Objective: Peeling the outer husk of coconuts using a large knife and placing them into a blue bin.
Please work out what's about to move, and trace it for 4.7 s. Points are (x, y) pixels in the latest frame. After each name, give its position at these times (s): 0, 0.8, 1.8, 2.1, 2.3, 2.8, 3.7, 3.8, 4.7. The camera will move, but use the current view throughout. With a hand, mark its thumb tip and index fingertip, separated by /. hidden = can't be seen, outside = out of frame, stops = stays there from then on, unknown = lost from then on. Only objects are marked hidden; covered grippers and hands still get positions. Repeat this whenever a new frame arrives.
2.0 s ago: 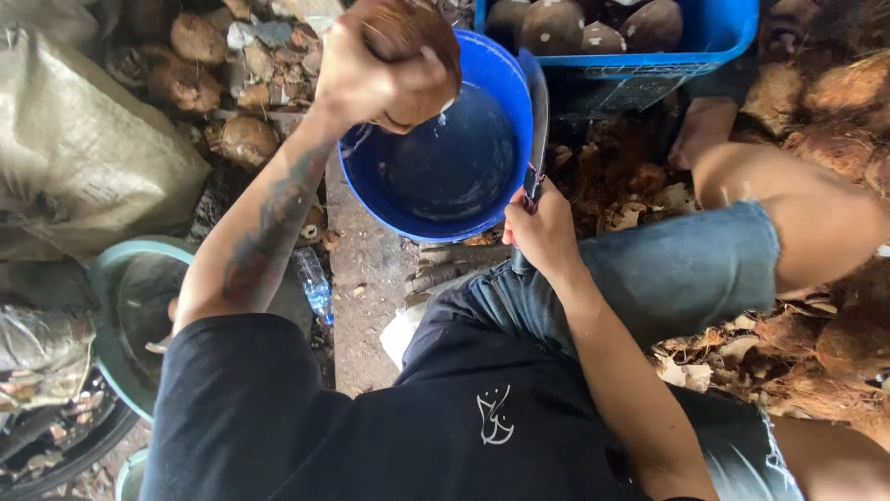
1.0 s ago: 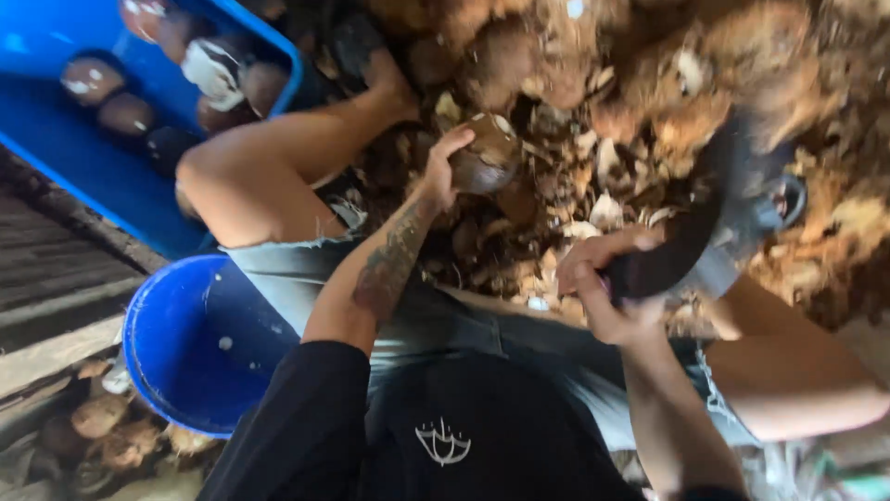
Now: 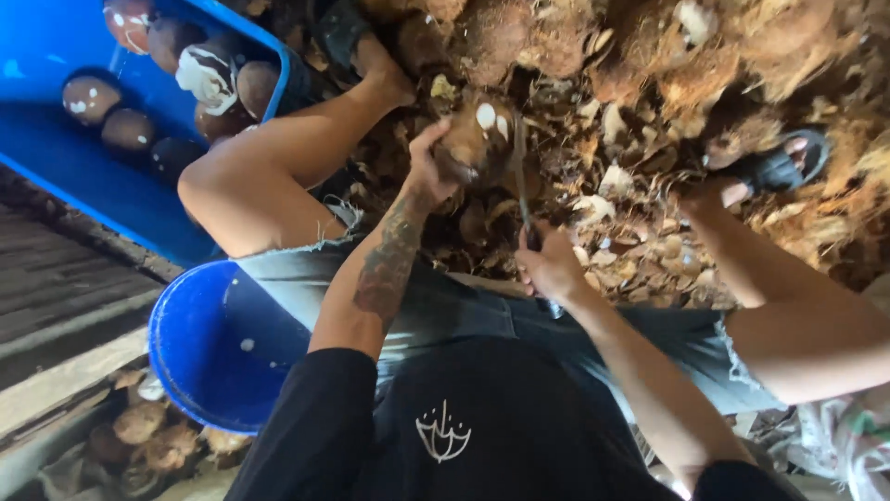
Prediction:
large knife with a dark handle: (523, 195) (597, 185) (670, 288) (516, 197) (519, 195) (522, 193) (577, 177) (681, 183) (543, 238)
left hand: (447, 120)/(466, 121) (441, 108)/(460, 109) (468, 111)/(484, 124) (460, 105)/(487, 114) (453, 104)/(479, 99) (451, 109)/(475, 114) (430, 98)/(465, 115) (441, 112)/(464, 120) (452, 107)/(466, 114)
right hand: (522, 261)/(520, 262) (551, 228)/(552, 251) (532, 258)/(526, 251) (515, 261)/(512, 259) (525, 262)/(523, 258) (528, 251)/(526, 247) (548, 235)/(546, 245) (555, 252)/(571, 260) (527, 255)/(534, 246)

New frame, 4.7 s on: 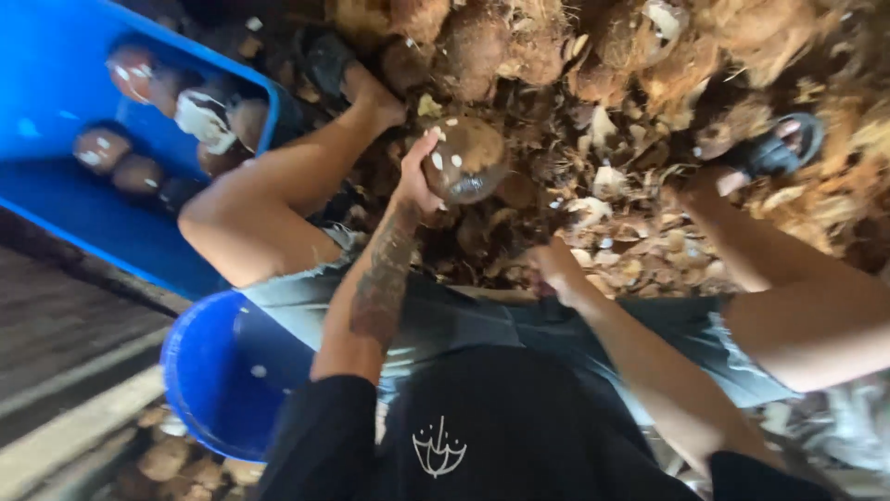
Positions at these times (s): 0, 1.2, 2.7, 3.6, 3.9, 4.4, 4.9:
smooth brown coconut with white patches: (464, 159) (469, 153) (458, 138) (452, 153) (467, 162) (465, 155) (457, 146)
large knife with a dark handle: (542, 244) (519, 203) (551, 182) (685, 213) (518, 206) (539, 216) (530, 196)
left hand: (438, 125)/(453, 131) (447, 120)/(455, 129) (412, 118)/(455, 104) (415, 119)/(446, 121) (441, 137)/(454, 126) (431, 130)/(452, 123) (430, 122)/(449, 122)
right hand: (527, 262)/(535, 252) (514, 261)/(522, 256) (529, 250)/(531, 241) (545, 255)/(560, 258) (516, 263)/(516, 271) (522, 263)/(520, 258) (527, 236)/(536, 239)

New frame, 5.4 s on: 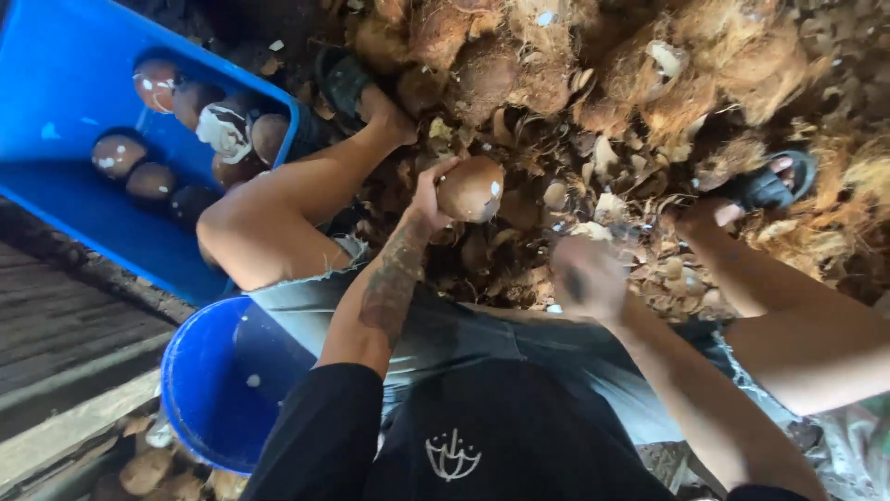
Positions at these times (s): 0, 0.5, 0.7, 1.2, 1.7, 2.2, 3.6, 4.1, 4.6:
smooth brown coconut with white patches: (470, 189) (476, 182) (470, 181) (466, 186) (467, 180) (472, 177) (472, 179) (458, 171) (463, 172)
large knife with a dark handle: (577, 257) (630, 258) (725, 362) (627, 225) (566, 229) (535, 232) (573, 196) (534, 195) (548, 181)
left hand: (454, 160)/(466, 162) (446, 156)/(481, 148) (450, 154)/(467, 157) (439, 151)/(463, 158) (415, 140)/(469, 139) (439, 140)/(482, 145) (448, 140)/(476, 150) (416, 141)/(476, 139) (422, 127)/(464, 127)
right hand: (553, 263)/(554, 274) (521, 338)/(540, 331) (557, 328)/(565, 324) (551, 281)/(557, 294) (552, 256)/(549, 265) (532, 275)/(531, 287) (542, 255)/(538, 249) (532, 260)/(539, 235) (527, 242)/(540, 223)

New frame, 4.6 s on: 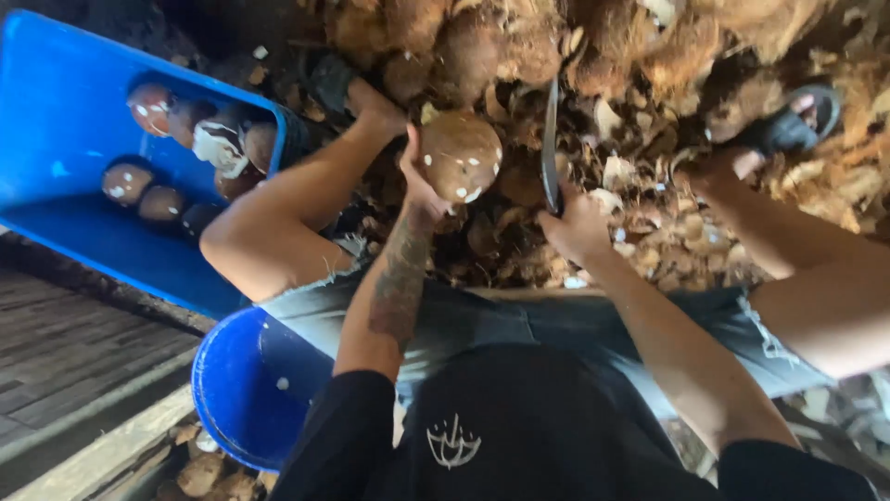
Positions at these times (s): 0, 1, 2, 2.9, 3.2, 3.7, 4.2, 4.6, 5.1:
smooth brown coconut with white patches: (459, 156) (483, 179) (473, 162) (343, 69) (177, 92) (210, 115) stops
large knife with a dark handle: (549, 153) (506, 193) (579, 149) (565, 199) (565, 199) (565, 199) (565, 199) (565, 199) (590, 170)
left hand: (411, 115)/(455, 109) (471, 142)/(488, 146) (446, 122)/(469, 127) (219, 112)/(260, 80) (133, 238)/(137, 220) (173, 225)/(193, 227) (153, 184)/(164, 188) (302, 44)/(300, 56) (450, 145)/(441, 147)
right hand: (534, 220)/(546, 199) (523, 240)/(521, 227) (562, 200)/(589, 177) (309, 66)/(332, 53) (158, 112)/(155, 81) (209, 139)/(174, 99) (236, 87)/(205, 63) (564, 97)/(579, 105) (574, 224)/(580, 223)

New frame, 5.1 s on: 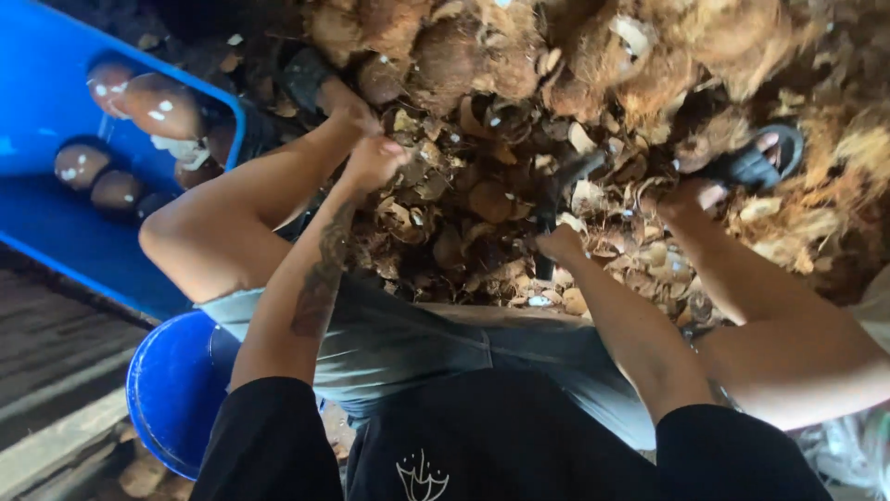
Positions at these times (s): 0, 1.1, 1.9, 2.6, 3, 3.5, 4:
large knife with a dark handle: (559, 192) (515, 199) (473, 240) (537, 280) (507, 219) (503, 225) (476, 222)
fibrous brown coconut: hidden (404, 164) (426, 182) (439, 182) (431, 179) (441, 172) (450, 182)
left hand: (416, 157)/(407, 158) (369, 128)/(405, 129) (402, 152)/(428, 152) (417, 152)/(431, 146) (406, 148)/(435, 149) (415, 142)/(447, 144) (436, 137)/(434, 142)
right hand: (541, 245)/(548, 243) (490, 277)/(490, 269) (472, 297)/(480, 299) (479, 307)/(477, 304) (486, 276)/(488, 283) (495, 274)/(493, 278) (481, 294)/(481, 288)

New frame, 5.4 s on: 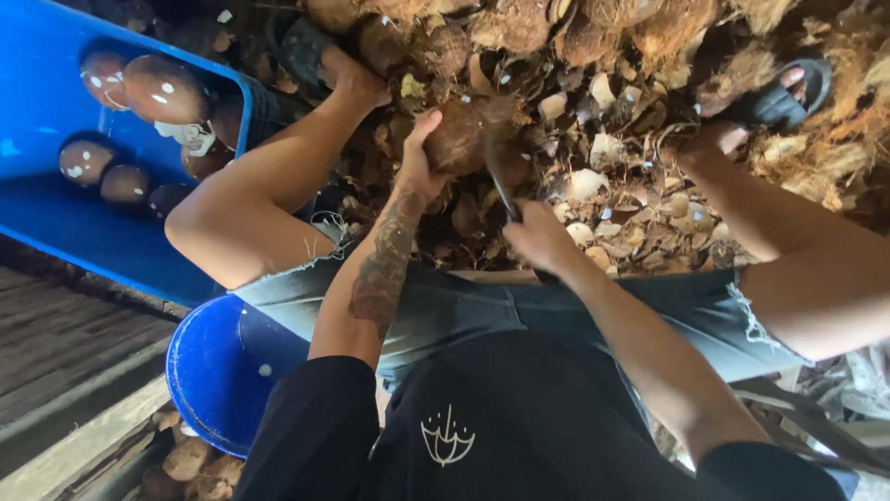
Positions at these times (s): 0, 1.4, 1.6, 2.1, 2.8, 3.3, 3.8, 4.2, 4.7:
large knife with a dark handle: (498, 174) (543, 181) (672, 238) (660, 175) (520, 171) (668, 231) (650, 195) (537, 159) (518, 182)
left hand: (440, 104)/(442, 101) (411, 101)/(457, 96) (431, 112)/(451, 118) (431, 110)/(442, 116) (432, 103)/(443, 111) (437, 103)/(447, 118) (425, 110)/(451, 119) (398, 101)/(433, 93) (420, 93)/(454, 95)
right hand: (505, 236)/(508, 229) (532, 229)/(526, 215) (519, 228)/(515, 225) (536, 243)/(545, 243) (512, 223)/(514, 225) (523, 237)/(528, 243) (529, 236)/(534, 255) (535, 229)/(530, 225) (511, 236)/(515, 260)

